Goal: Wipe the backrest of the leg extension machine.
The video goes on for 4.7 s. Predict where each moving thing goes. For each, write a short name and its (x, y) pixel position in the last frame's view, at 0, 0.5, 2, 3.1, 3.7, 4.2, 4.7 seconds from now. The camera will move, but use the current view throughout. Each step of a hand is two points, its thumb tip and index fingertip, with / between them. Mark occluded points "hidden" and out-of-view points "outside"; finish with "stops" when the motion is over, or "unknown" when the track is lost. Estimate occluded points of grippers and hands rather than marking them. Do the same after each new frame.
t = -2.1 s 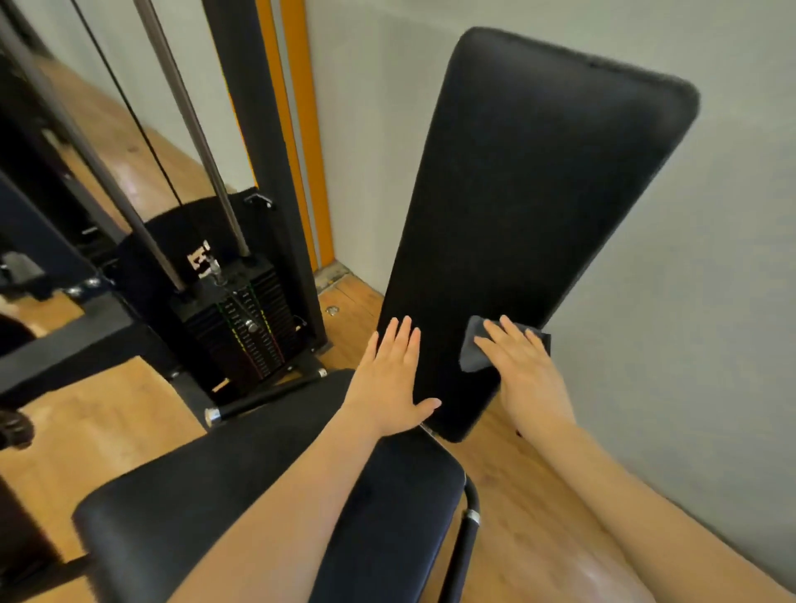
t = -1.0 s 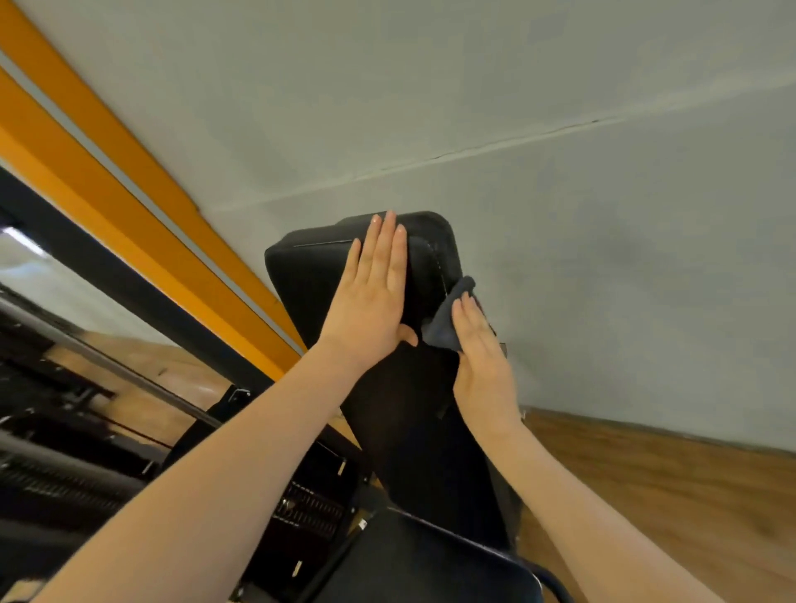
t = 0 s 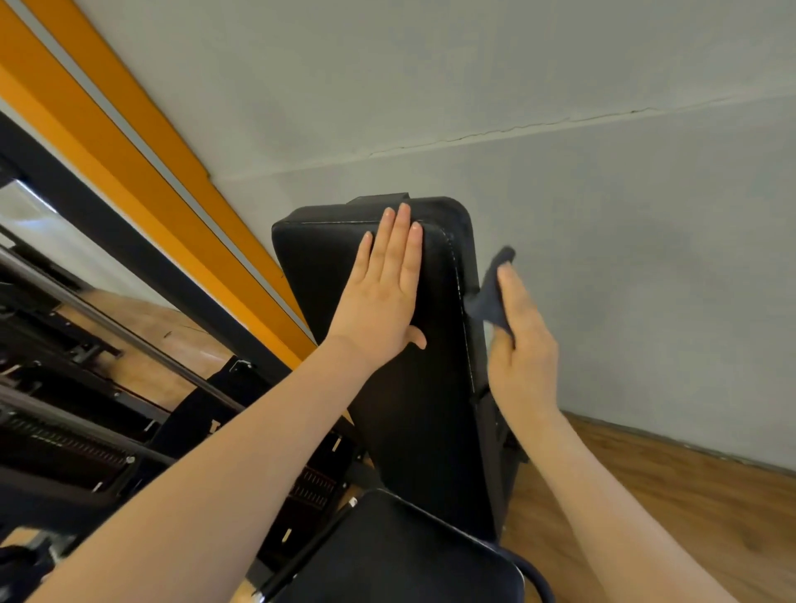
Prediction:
small dark gray cloth: (490, 293) (461, 335) (489, 345) (486, 427) (486, 425) (481, 433) (491, 453)
left hand: (426, 331)/(405, 218) (421, 321)/(405, 216) (430, 342)/(410, 239) (442, 375)/(412, 296) (443, 379)/(425, 295) (453, 437)/(441, 378) (461, 451)/(443, 382)
right hand: (494, 320)/(505, 264) (450, 365)/(464, 306) (470, 357)/(503, 310) (475, 447)/(498, 401) (478, 427)/(495, 397) (481, 430)/(497, 403) (502, 442)/(502, 418)

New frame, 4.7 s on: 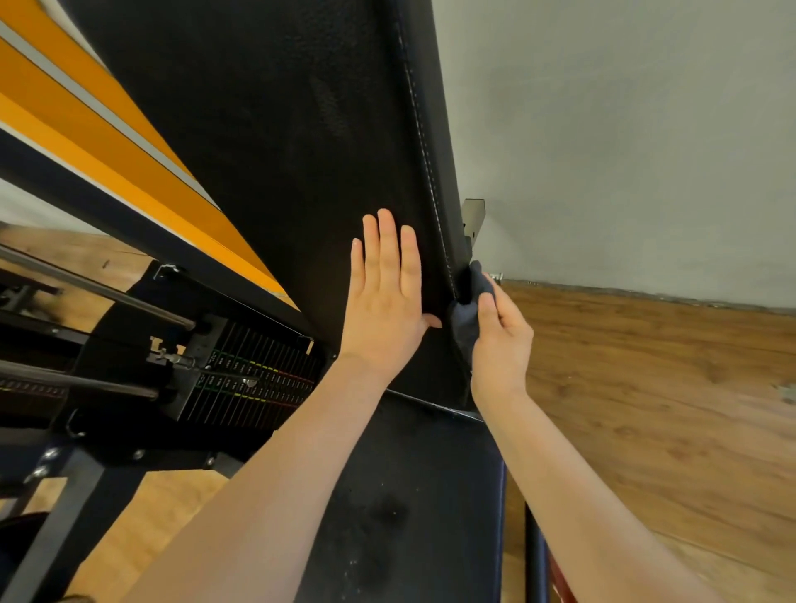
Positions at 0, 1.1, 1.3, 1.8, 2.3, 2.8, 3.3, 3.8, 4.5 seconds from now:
small dark gray cloth: (469, 310) (470, 356) (472, 361) (467, 330) (455, 330) (469, 342) (471, 375) (480, 406) (456, 333)
left hand: (431, 316)/(396, 221) (419, 378)/(398, 291) (421, 405)/(402, 318) (415, 390)/(404, 312) (424, 367)/(402, 297) (428, 380)/(405, 297) (447, 384)/(409, 296) (449, 409)/(410, 339) (423, 395)/(390, 314)
right hand: (481, 294)/(481, 265) (452, 374)/(482, 324) (459, 382)/(480, 334) (438, 342)/(479, 298) (452, 327)/(483, 290) (471, 344)/(490, 307) (467, 383)/(489, 348) (487, 402)/(496, 373) (464, 331)/(480, 289)

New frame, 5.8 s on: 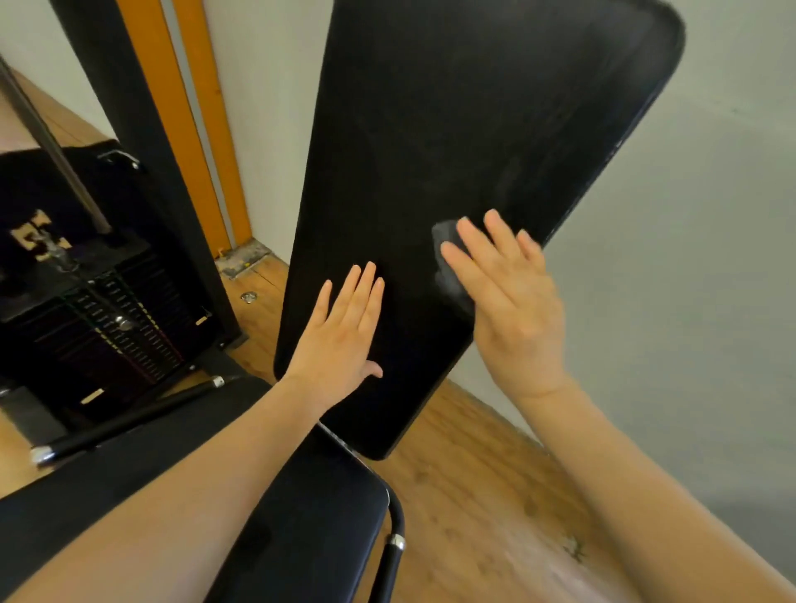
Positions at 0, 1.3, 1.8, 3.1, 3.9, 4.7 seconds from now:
small dark gray cloth: (455, 256) (477, 211) (450, 258) (414, 211) (406, 391) (434, 390)
left hand: (387, 357)/(372, 270) (408, 341)/(388, 241) (410, 344)/(388, 243) (393, 342)/(372, 245) (376, 416)/(392, 321) (384, 415)/(384, 333)
right hand: (481, 264)/(459, 228) (485, 249)/(471, 197) (483, 277)/(449, 241) (435, 251)/(409, 199) (414, 414)/(410, 371) (412, 392)/(454, 376)

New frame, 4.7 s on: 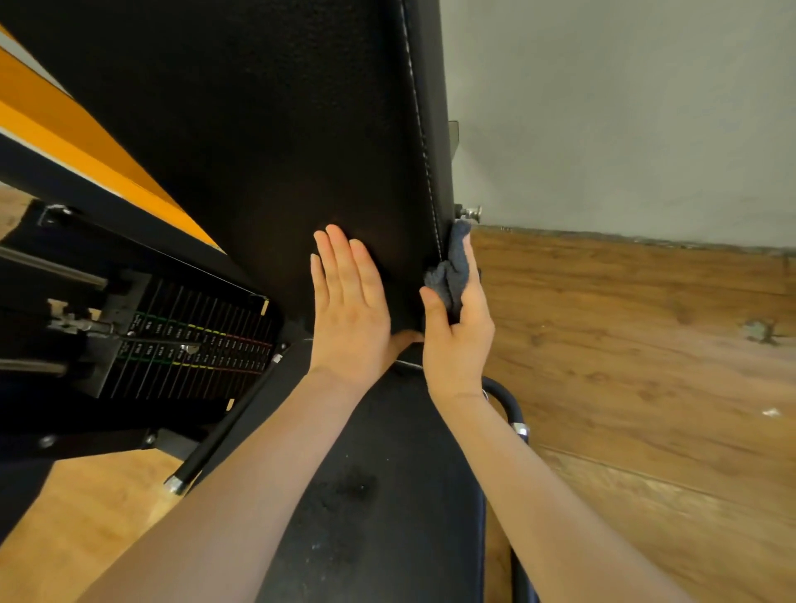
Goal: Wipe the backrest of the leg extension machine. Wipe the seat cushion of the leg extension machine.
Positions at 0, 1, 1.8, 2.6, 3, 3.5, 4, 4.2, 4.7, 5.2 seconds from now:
small dark gray cloth: (450, 271) (451, 320) (407, 440) (309, 394) (273, 374) (333, 385) (285, 369) (309, 372) (327, 378) (324, 375)
left hand: (417, 326)/(349, 236) (395, 346)/(352, 240) (345, 496)/(293, 446) (295, 563)/(246, 569) (305, 581)/(265, 584) (305, 584)/(266, 586) (305, 583)/(265, 585) (306, 584)/(266, 585) (302, 582)/(257, 583) (302, 581)/(263, 579)
right hand: (424, 288)/(468, 238) (433, 337)/(464, 295) (399, 455)/(404, 446) (316, 397)/(299, 381) (279, 375)/(260, 367) (341, 398)/(323, 382) (292, 376)/(274, 360) (318, 379)/(302, 359) (338, 382)/(320, 365) (334, 382)/(313, 363)

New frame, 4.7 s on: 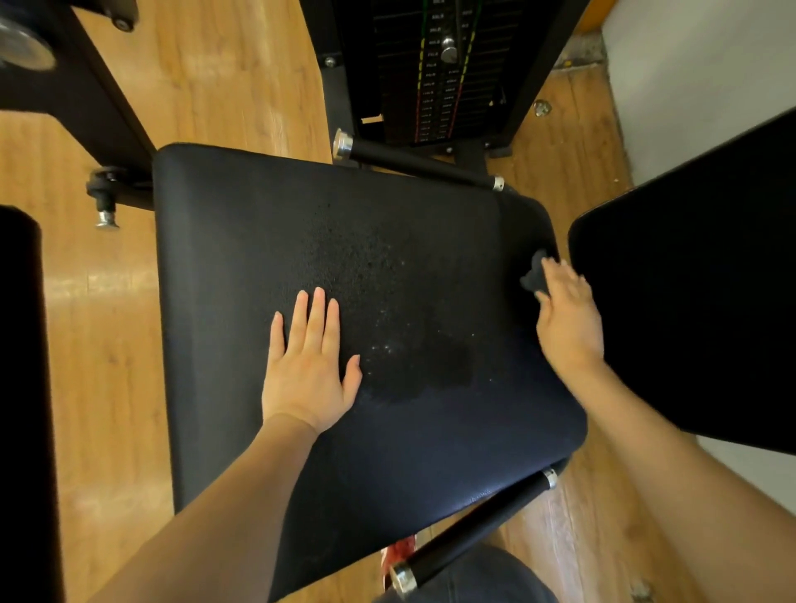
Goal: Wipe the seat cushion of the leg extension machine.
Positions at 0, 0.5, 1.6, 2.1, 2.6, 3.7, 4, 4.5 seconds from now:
small dark gray cloth: (539, 275) (531, 265) (520, 421) (531, 445) (470, 471) (534, 373) (504, 402) (491, 312)
right hand: (542, 291)/(548, 260) (530, 280)/(538, 245) (547, 455)/(510, 404) (534, 474)/(530, 428) (475, 502)/(472, 450) (517, 385)/(540, 345) (499, 423)/(503, 381) (494, 324)/(490, 286)

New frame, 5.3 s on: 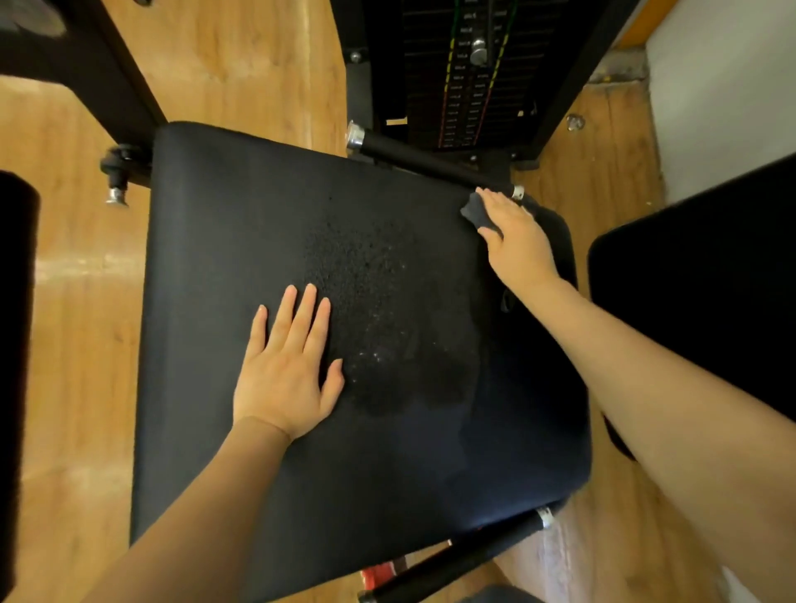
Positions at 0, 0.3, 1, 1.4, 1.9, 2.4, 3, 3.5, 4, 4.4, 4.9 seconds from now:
small dark gray cloth: (480, 213) (486, 339) (490, 282) (500, 211) (484, 352) (476, 296) (466, 453) (433, 477) (417, 483) (527, 459) (425, 427)
right hand: (483, 225)/(483, 184) (498, 353)/(475, 318) (494, 304)/(487, 264) (514, 232)/(499, 194) (490, 377)/(473, 334) (478, 315)/(468, 276) (481, 481)/(471, 431) (431, 503)/(436, 455) (419, 507)/(419, 460) (518, 477)/(543, 441) (433, 443)/(430, 402)

